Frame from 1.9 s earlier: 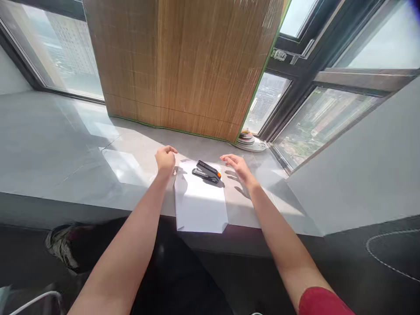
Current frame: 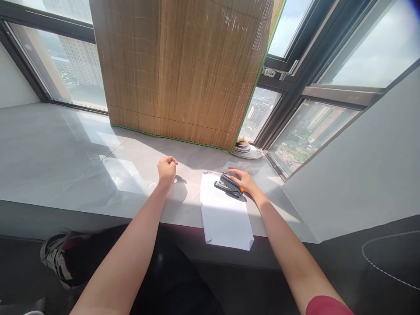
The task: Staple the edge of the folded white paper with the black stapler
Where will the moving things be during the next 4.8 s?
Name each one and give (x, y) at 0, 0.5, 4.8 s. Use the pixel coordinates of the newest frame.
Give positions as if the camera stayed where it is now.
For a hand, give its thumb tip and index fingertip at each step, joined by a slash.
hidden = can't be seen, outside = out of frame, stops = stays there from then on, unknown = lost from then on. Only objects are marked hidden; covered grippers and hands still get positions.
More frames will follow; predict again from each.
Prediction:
black stapler with orange end: (230, 186) (221, 187) (204, 174)
folded white paper: (226, 212) (213, 212) (197, 198)
left hand: (173, 166)/(177, 165) (159, 162)/(166, 162) outside
right hand: (228, 178)/(228, 173) (217, 183)/(212, 172) (209, 184)/(208, 179)

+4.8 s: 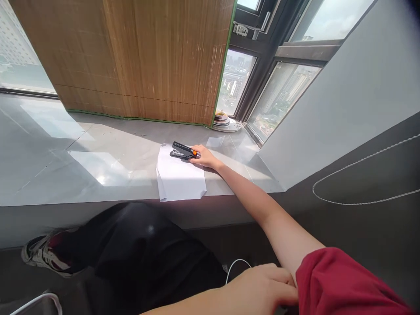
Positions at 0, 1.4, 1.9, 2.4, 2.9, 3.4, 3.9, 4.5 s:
folded white paper: (180, 175) (189, 175) stops
left hand: outside (176, 166)/(173, 159) (173, 166)/(173, 161) (176, 171)/(170, 157) (177, 171)/(171, 160) (155, 147)/(163, 145) (156, 149)/(152, 145) (169, 147)/(169, 146)
right hand: (190, 161)/(189, 157) (197, 163)/(192, 157) (208, 153)/(202, 152) (204, 153)/(204, 158) (191, 160)/(192, 156) (196, 156)/(186, 155) (193, 154)/(195, 150) (186, 156)/(185, 147)

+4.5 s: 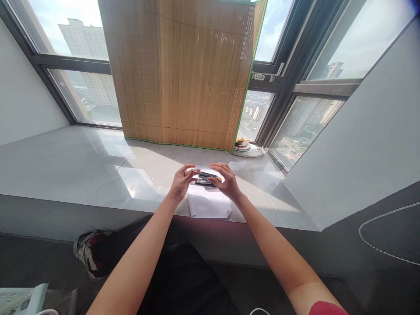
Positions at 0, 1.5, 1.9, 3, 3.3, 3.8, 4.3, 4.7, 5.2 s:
left hand: (195, 169)/(194, 167) (172, 161)/(172, 160) (174, 159)/(177, 161) (193, 178)/(193, 181) (192, 178)/(192, 181) (188, 178)/(190, 180) (188, 179)/(192, 177) (195, 180)/(199, 174) (183, 173)/(182, 173)
right hand: (208, 177)/(208, 169) (243, 163)/(244, 166) (241, 164)/(242, 167) (217, 169)/(223, 173) (216, 169)/(223, 173) (209, 184)/(210, 180) (210, 184)/(211, 181) (209, 183)/(210, 181) (206, 184)/(203, 174)

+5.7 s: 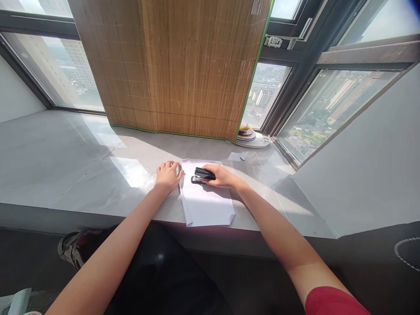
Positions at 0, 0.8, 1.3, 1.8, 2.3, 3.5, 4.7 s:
black stapler with orange end: (204, 176) (235, 178) (201, 180) (236, 157) (231, 167) (224, 168) (222, 168)
folded white paper: (206, 195) (237, 198) (202, 199) (202, 199) (202, 199) (202, 199) (196, 202)
left hand: (181, 170)/(180, 166) (175, 170)/(179, 168) (176, 165)/(179, 162) (185, 163)/(190, 165) (185, 163)/(192, 163) (210, 184)/(219, 178) (212, 186)/(220, 176)
right hand: (204, 181)/(202, 177) (234, 184)/(239, 182) (201, 185)/(205, 181) (231, 160)/(237, 158) (226, 170)/(235, 168) (219, 163)/(215, 161) (216, 164)/(213, 162)

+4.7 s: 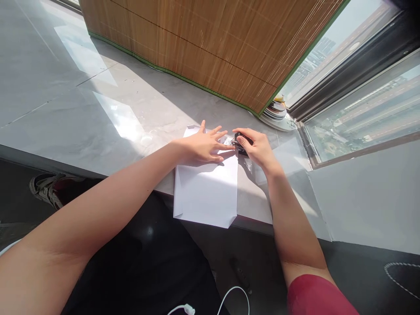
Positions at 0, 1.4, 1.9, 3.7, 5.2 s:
black stapler with orange end: (241, 144) (234, 143) (239, 143) (259, 166) (259, 166)
right hand: (237, 136)/(231, 133) (230, 138)/(225, 135) (234, 143)/(229, 132) (247, 132)/(257, 143) (320, 147)/(318, 165)

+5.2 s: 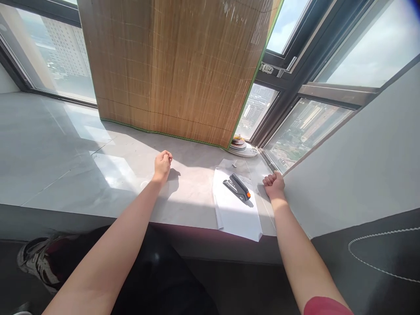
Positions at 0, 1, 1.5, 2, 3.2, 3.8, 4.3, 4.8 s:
black stapler with orange end: (238, 188) (238, 188) (237, 189) (202, 175) (147, 168) (147, 168) (168, 173) (210, 181)
folded white paper: (236, 204) (236, 204) (236, 206) (197, 193) (145, 191) (145, 191) (165, 192) (207, 200)
left hand: (170, 158)/(170, 159) (169, 158)/(171, 158) (171, 158)/(173, 159) (224, 186)/(226, 192) (219, 216)/(211, 219) (168, 164)/(174, 166) (168, 166)/(164, 160) (210, 173)/(203, 168)
right hand: (271, 166)/(276, 178) (238, 174)/(236, 168) (230, 175)/(226, 167) (204, 165)/(204, 159) (213, 167)/(214, 166) (230, 164)/(232, 165) (230, 165)/(232, 165) (226, 166)/(226, 166)

